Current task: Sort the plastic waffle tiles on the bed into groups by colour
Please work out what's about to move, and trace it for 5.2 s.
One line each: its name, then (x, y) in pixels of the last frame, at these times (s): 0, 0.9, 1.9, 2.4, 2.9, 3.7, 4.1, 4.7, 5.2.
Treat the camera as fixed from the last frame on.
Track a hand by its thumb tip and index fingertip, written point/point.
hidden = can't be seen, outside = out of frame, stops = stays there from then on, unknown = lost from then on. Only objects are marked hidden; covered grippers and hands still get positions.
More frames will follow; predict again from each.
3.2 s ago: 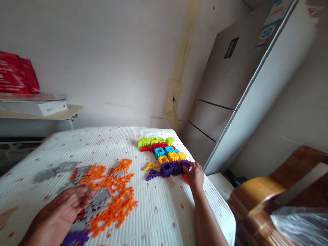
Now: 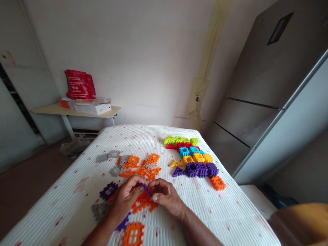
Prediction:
purple triangular waffle tile: (146, 189) (178, 171) stops
purple square waffle tile: (109, 191) (109, 191) (109, 191) (109, 191) (123, 189) (144, 186) (150, 188) (203, 165) (203, 167)
left hand: (143, 185)/(145, 186) (139, 183)/(141, 175) (138, 183)/(140, 175) (112, 178)/(111, 177) unknown
right hand: (153, 198)/(151, 188) (177, 177)/(181, 168) (176, 175)/(179, 172) (173, 174)/(172, 172) (170, 177)/(167, 177) (156, 190)/(157, 183) (153, 200)/(154, 186) (203, 167)/(205, 164) (204, 169)/(205, 167)

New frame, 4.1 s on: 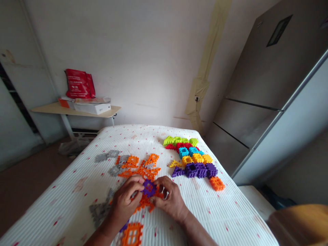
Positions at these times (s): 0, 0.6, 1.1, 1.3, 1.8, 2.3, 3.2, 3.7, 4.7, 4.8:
purple square waffle tile: (149, 188) (202, 165) (202, 168) (202, 168) (201, 168) (200, 168) hidden hidden hidden hidden
purple window waffle tile: (124, 226) (124, 226) (124, 226) (124, 226) (124, 226) (124, 226) (123, 215) (150, 185) (203, 166) (203, 166)
left hand: (138, 188)/(142, 192) (136, 183)/(139, 181) (137, 183)/(139, 180) (136, 183)/(139, 180) (136, 183)/(139, 180) (133, 182)/(135, 180) (120, 210)/(121, 211) (148, 182)/(145, 186) (138, 180)/(137, 179) (137, 181)/(136, 179)
right hand: (152, 200)/(154, 186) (202, 167)/(205, 165) (203, 169)/(205, 167) (202, 169)/(204, 168) (200, 174)/(195, 165) (194, 173)/(192, 169) (180, 181)/(178, 174) (149, 198)/(150, 182) (203, 167)/(207, 165) (203, 167)/(206, 165)

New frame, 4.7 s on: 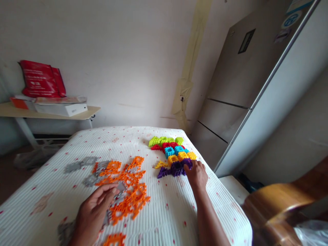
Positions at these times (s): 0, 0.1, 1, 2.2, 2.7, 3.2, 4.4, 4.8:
purple triangular waffle tile: hidden hidden hidden (106, 201) (108, 197) (111, 191) (134, 187) (154, 173)
right hand: (188, 165)/(191, 163) (187, 165)/(191, 163) (167, 176)/(165, 174) (116, 204)/(120, 200) (116, 205)/(119, 203) (122, 198)/(117, 197) (143, 187)/(140, 192) (170, 192)/(169, 198)

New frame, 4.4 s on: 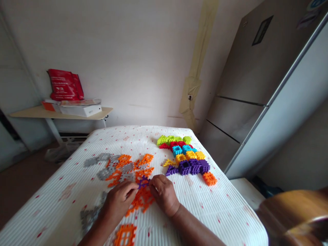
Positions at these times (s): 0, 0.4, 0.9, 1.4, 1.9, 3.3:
purple triangular waffle tile: (143, 182) (162, 170) (171, 168) (172, 169) (171, 170) (176, 170)
left hand: (135, 189)/(139, 190) (155, 175)/(157, 180) (166, 169)/(167, 175) (166, 173)/(168, 174) (169, 177)/(171, 162) (176, 173)/(173, 169)
right hand: (152, 183)/(150, 188) (178, 190)/(177, 195) stops

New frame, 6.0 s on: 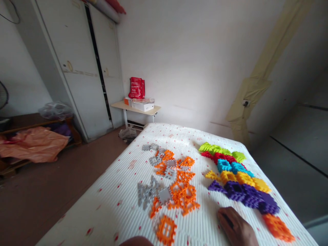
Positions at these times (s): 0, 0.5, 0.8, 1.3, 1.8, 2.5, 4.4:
right hand: (219, 216)/(218, 218) (219, 216)/(218, 218) (220, 214)/(219, 218) (215, 220)/(213, 219) (188, 207)/(186, 196) (192, 195)/(188, 197) (186, 158)/(187, 153)

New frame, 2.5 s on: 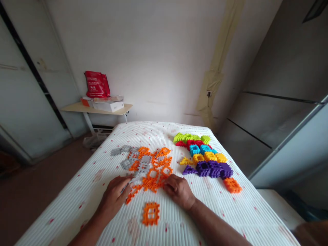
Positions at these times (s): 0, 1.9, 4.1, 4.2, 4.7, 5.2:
orange square frame tile: (164, 152) (164, 151) (217, 184) stops
left hand: (131, 184)/(134, 180) (116, 172)/(120, 168) (118, 173)/(121, 173) (119, 173)/(121, 172) (118, 174)/(121, 171) (143, 166)/(147, 159)
right hand: (167, 186)/(165, 189) (162, 152)/(163, 147) (219, 188)/(221, 183) (219, 189)/(220, 183) (208, 191)/(206, 193) (179, 194)/(179, 202)

